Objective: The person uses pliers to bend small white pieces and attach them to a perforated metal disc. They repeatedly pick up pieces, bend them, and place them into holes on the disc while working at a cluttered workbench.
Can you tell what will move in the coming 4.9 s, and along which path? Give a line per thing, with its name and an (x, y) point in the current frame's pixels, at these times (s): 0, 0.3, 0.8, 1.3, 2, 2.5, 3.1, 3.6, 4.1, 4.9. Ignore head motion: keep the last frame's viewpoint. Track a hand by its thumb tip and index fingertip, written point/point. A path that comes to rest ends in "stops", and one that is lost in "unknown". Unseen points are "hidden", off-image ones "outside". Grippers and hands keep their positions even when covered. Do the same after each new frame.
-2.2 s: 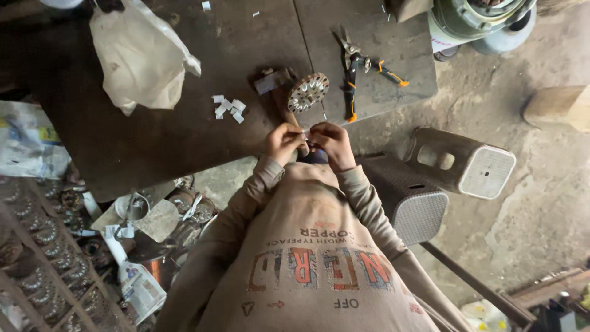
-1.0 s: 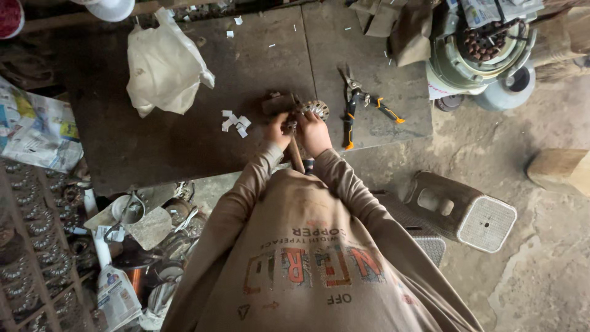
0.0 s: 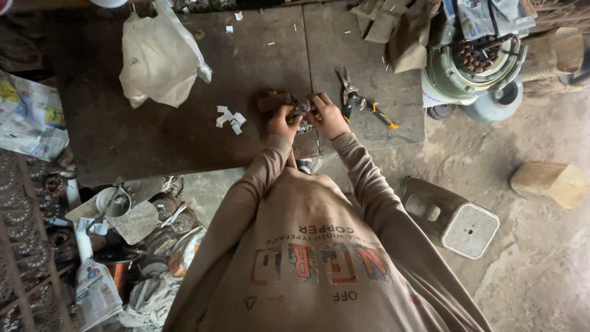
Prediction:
black and orange snips: (355, 100) (355, 100) (356, 103) (371, 104) (408, 114) (334, 132) (326, 137) (331, 137) (351, 103) (357, 101)
small white piece: hidden hidden (231, 120) hidden hidden (307, 86) (308, 97) (317, 102) (305, 97) (316, 130)
left hand: (302, 116)/(293, 109) (301, 121)/(294, 113) (244, 129)/(240, 124) (288, 114)/(286, 110) (318, 99)/(317, 92) (304, 91)/(298, 78) (307, 104)/(303, 90) (316, 109)/(314, 96) (300, 102)/(297, 91) (309, 133)/(309, 128)
right hand: (308, 115)/(309, 97) (306, 118)/(306, 101) (343, 136)/(353, 137) (362, 163)/(367, 167) (344, 136)/(366, 120) (332, 162)/(354, 132) (317, 162)/(345, 133) (324, 163)/(349, 137) (341, 141)/(368, 120) (321, 138)/(322, 129)

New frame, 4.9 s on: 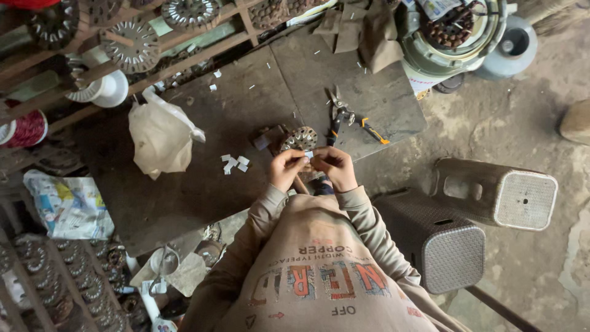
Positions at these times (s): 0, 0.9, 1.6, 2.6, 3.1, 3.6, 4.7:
small white piece: (309, 155) (313, 168) (314, 146) hidden hidden hidden hidden
left hand: (305, 159)/(304, 155) (312, 164)/(304, 162) (300, 143)/(293, 133) (302, 144)/(290, 132) (300, 140)/(292, 133) (298, 140)/(290, 132) (250, 161)/(248, 159)
right hand: (315, 161)/(313, 153) (313, 173)/(317, 167) (316, 150)/(317, 147) (301, 139)/(309, 125) (303, 135)/(308, 124) (302, 136)/(307, 127) (343, 148)/(351, 148)

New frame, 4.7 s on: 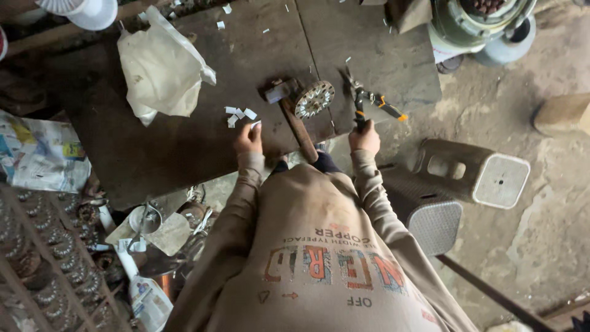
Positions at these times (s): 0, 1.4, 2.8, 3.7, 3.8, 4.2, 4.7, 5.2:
black and orange snips: (362, 95) (399, 122) (384, 128) (391, 123) (386, 123) (380, 128) (378, 136) (363, 75)
small white piece: (255, 124) (350, 75) (384, 97) (387, 107) (379, 104) (371, 111) (372, 119) (324, 96)
left hand: (259, 125)/(256, 123) (347, 82)/(350, 63) (376, 104)/(373, 93) (382, 115)/(380, 105) (376, 114)/(374, 105) (365, 115)/(363, 106) (366, 125)/(363, 114) (322, 107)/(316, 95)
right hand: (357, 125)/(365, 125) (371, 153)/(379, 136) (384, 150)/(400, 128) (376, 154)/(417, 112) (375, 154)/(413, 116) (374, 153)/(398, 116) (358, 158)/(387, 126) (359, 106)/(381, 85)

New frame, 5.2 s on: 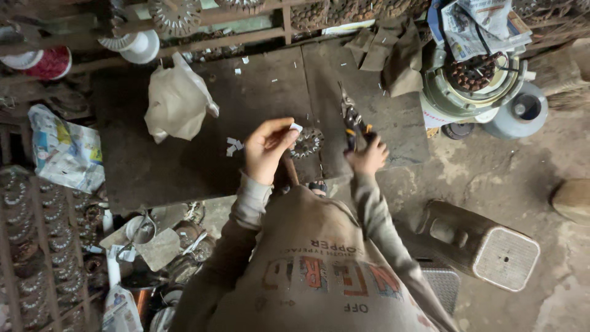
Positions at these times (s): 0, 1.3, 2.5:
perforated metal disc: (307, 143) (307, 143) (241, 108)
black and orange snips: (353, 121) (305, 105) (305, 105)
small white piece: (296, 127) (266, 163) hidden
left hand: (293, 136)/(290, 125) (267, 166)/(260, 160) (273, 138)/(271, 126)
right hand: (349, 148)/(371, 132) (261, 168)/(268, 158) (306, 150)/(311, 148)

